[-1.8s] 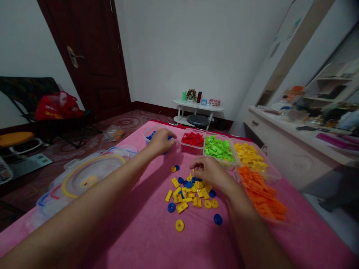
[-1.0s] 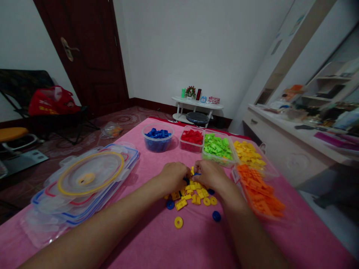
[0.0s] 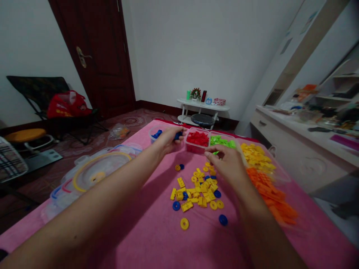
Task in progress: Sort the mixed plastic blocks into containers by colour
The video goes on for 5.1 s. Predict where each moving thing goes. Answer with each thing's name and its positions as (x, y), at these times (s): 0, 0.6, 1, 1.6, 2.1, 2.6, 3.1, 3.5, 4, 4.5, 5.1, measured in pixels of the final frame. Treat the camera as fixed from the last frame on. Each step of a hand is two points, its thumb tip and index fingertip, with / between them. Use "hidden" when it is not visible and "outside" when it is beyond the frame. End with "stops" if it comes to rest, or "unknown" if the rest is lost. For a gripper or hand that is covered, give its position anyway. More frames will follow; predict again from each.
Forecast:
handful of blue blocks: hidden hidden hidden hidden (195, 166) hidden hidden hidden (195, 181) (192, 180) (176, 134)
right hand: (208, 153)/(206, 153) (207, 177)/(208, 178) (218, 176)/(211, 173) (216, 171)/(211, 166) (200, 160)/(199, 154) (185, 194)/(184, 192) (225, 197)/(223, 195) (225, 197)/(224, 192) (207, 170)/(210, 168) (224, 213)/(219, 212) (197, 157)/(198, 159)

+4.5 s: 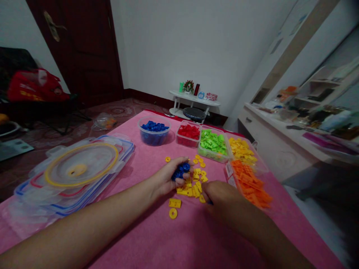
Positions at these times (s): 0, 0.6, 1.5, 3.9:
handful of blue blocks: (181, 171) (166, 125) hidden hidden
left hand: (187, 159)/(191, 164) (171, 115)/(173, 120) (178, 170)/(176, 160) (203, 163)/(208, 159)
right hand: (210, 200)/(205, 200) (188, 148)/(188, 150) (194, 178)/(195, 169) (193, 156)/(195, 156)

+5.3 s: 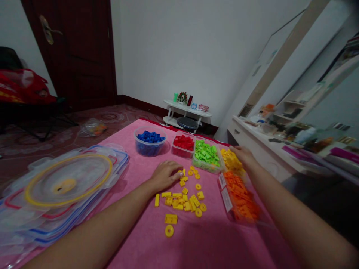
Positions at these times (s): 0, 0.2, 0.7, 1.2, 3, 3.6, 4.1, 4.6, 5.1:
handful of yellow blocks: hidden hidden (181, 176) (181, 174) (242, 154) hidden hidden hidden hidden
handful of yellow blocks: hidden hidden hidden hidden hidden hidden hidden (191, 171) (184, 169)
left hand: (182, 175)/(184, 169) (183, 182)/(189, 172) (186, 189)/(184, 183) (181, 182)/(182, 179) (177, 175)/(179, 175) (176, 168)/(179, 167) (175, 161)/(177, 163) (176, 173)/(181, 170) (175, 173)/(180, 173)
right hand: (229, 144)/(230, 146) (200, 165)/(198, 161) (193, 173)/(191, 169) (189, 172)/(185, 169) (245, 148)/(242, 146) (170, 229)/(161, 201) (185, 174)/(181, 169) (193, 171)/(191, 166) (183, 170)/(181, 169)

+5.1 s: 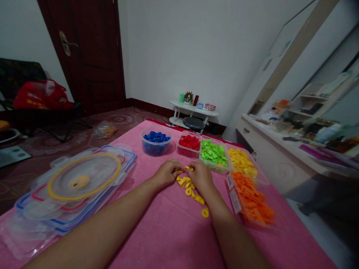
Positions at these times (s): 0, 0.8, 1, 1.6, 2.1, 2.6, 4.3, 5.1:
handful of yellow blocks: (190, 169) (210, 166) (208, 165) (200, 171) (199, 167) (198, 171) hidden hidden
left hand: (181, 172)/(186, 172) (205, 194)/(209, 182) (216, 232)/(223, 210) (192, 177)/(194, 174) (178, 167)/(183, 165) (175, 160)/(180, 160) (182, 156)/(184, 155) (175, 161)/(175, 165)
right hand: (189, 169)/(188, 168) (208, 157)/(209, 159) (208, 155)/(208, 157) (198, 167)/(197, 167) (196, 165)/(199, 168) (200, 158)/(196, 164) unknown

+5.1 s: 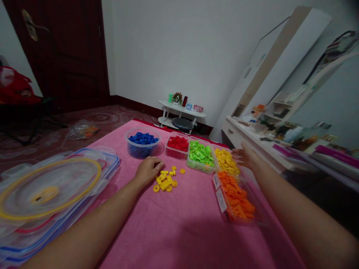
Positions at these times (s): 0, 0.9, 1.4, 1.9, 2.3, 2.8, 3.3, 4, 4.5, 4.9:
handful of yellow blocks: hidden hidden (171, 174) (180, 173) (178, 173) (178, 177) (177, 177) (179, 183) (219, 157) hidden
left hand: (163, 163)/(163, 168) (162, 164)/(162, 168) (162, 164)/(163, 168) (167, 171)/(168, 170) (163, 171)/(165, 174) (161, 167)/(163, 170) (160, 176)/(164, 175) (183, 167)/(188, 157) (163, 166)/(165, 167) (163, 166)/(165, 168)
right hand: (242, 144)/(232, 151) (218, 151)/(220, 155) (175, 176)/(169, 171) (180, 176)/(178, 178) (176, 177)/(176, 177) (171, 176)/(171, 177) (171, 177)/(170, 179) (179, 164)/(173, 166) (217, 146)/(215, 146) (227, 143)/(225, 148)

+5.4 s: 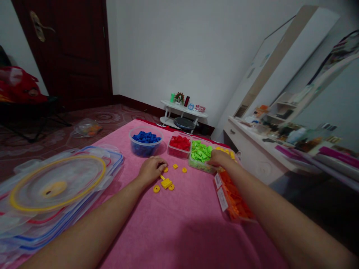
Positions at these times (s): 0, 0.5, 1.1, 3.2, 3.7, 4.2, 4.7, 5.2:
right hand: (208, 164)/(210, 161) (213, 156)/(217, 158) (233, 169)/(225, 163) (177, 169)/(173, 163) (178, 168)/(176, 162) (174, 184)/(174, 183) (173, 184)/(172, 184) (177, 174)/(177, 175)

